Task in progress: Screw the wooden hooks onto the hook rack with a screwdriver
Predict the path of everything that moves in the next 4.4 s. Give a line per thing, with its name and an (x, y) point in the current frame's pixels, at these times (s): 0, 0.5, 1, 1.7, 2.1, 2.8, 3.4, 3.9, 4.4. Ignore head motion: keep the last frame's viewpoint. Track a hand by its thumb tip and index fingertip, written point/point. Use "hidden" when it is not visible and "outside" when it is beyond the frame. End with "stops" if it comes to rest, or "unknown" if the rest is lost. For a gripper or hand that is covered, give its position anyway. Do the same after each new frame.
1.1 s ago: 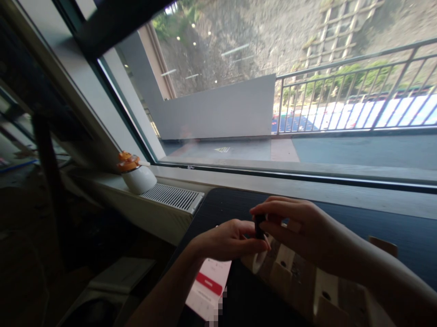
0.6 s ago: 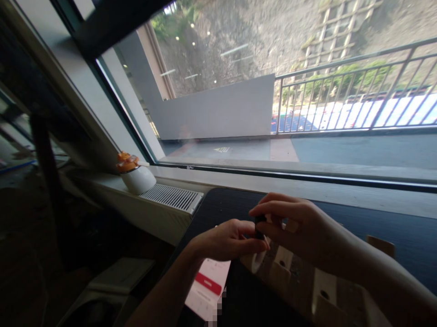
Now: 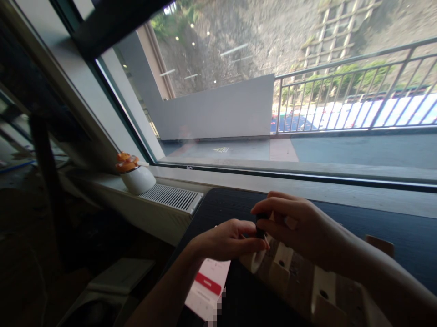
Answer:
black stubby screwdriver: (261, 227) (258, 227) (257, 226) (286, 190) (297, 200) (279, 208) (274, 213) stops
wooden hook rack: (313, 285) (313, 285) (313, 285) (307, 261) (314, 259) (309, 263) (308, 266) stops
left hand: (269, 245)/(265, 252) (269, 248)/(271, 253) (267, 247)/(266, 249) (257, 231)/(254, 229) (264, 231)/(259, 222) (264, 252)/(261, 245) stops
right hand: (258, 223)/(252, 220) (261, 225)/(248, 218) (255, 227)/(249, 217) (290, 191)/(289, 181) (301, 195)/(293, 182) (283, 199)/(271, 189) (276, 206)/(262, 196) (279, 205)/(259, 196) (278, 203)/(260, 198)

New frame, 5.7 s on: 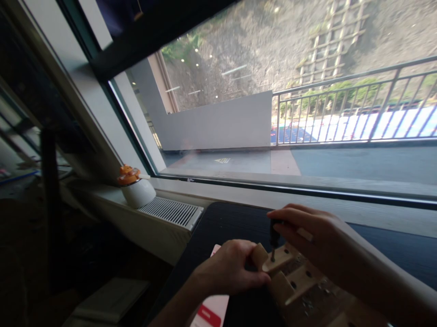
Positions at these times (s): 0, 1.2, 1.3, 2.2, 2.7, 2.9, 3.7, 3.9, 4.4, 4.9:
right hand: (279, 223)/(266, 218) (269, 228)/(258, 226) (272, 228)/(255, 223) (275, 225)/(261, 223) (278, 225)/(258, 221) (279, 224)/(263, 222) (278, 229)/(260, 221) (278, 222)/(264, 217) (275, 228)/(258, 224) (273, 226)/(264, 223)

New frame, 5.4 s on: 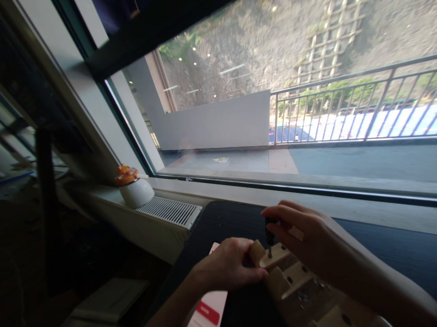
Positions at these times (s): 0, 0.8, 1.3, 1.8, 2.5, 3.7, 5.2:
right hand: (273, 222)/(261, 217) (275, 220)/(263, 216) (275, 223)/(257, 220) (273, 224)/(263, 223) (273, 221)/(262, 220) (270, 229)/(254, 226) (271, 226)/(256, 220)

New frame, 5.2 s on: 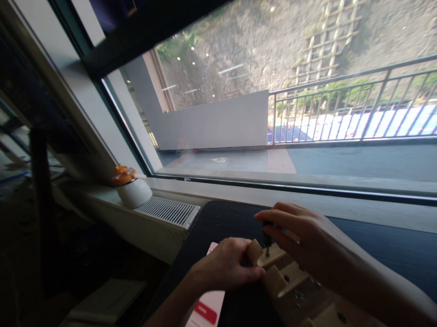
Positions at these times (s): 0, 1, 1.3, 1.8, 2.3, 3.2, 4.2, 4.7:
right hand: (268, 225)/(254, 219) (266, 224)/(258, 218) (270, 225)/(254, 221) (270, 222)/(262, 223) (267, 226)/(257, 229) (269, 230)/(253, 223) (262, 225)/(254, 225) (270, 217)/(262, 217)

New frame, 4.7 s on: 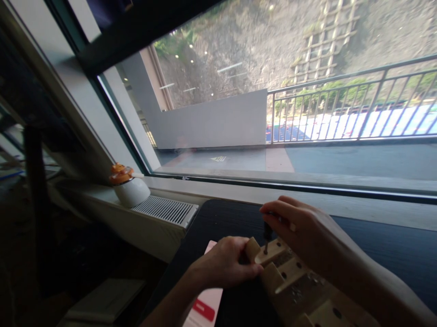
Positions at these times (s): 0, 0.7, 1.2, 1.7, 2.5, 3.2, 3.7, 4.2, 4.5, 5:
right hand: (267, 215)/(260, 215) (272, 219)/(258, 213) (269, 223)/(256, 224) (266, 219)/(259, 218) (273, 216)/(269, 216) (263, 225)/(248, 220) (268, 223)/(263, 219) (265, 223)/(252, 221) (268, 222)/(256, 221) (266, 220)/(261, 221)

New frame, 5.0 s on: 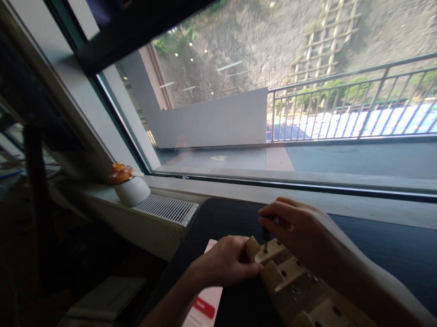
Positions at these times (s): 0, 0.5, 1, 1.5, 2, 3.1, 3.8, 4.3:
black stubby screwdriver: (266, 233) (270, 242) (260, 231) (262, 231) (262, 230) (263, 231) (267, 224) (256, 226)
wooden hook rack: (307, 295) (307, 295) (307, 294) (308, 295) (307, 296) (308, 296) (303, 284) (303, 284)
left hand: (260, 270)/(253, 265) (260, 272)/(250, 266) (260, 272)/(252, 265) (260, 272)/(253, 266) (259, 270)/(254, 266) (259, 273)/(255, 263) (272, 235)/(262, 230) (270, 241)/(269, 236)
right hand: (266, 219)/(261, 220) (269, 221)/(257, 218) (268, 222)/(246, 211) (267, 224)/(247, 213) (264, 221)/(251, 213) (264, 220)/(263, 221) (267, 214)/(269, 219) (262, 222)/(256, 225)

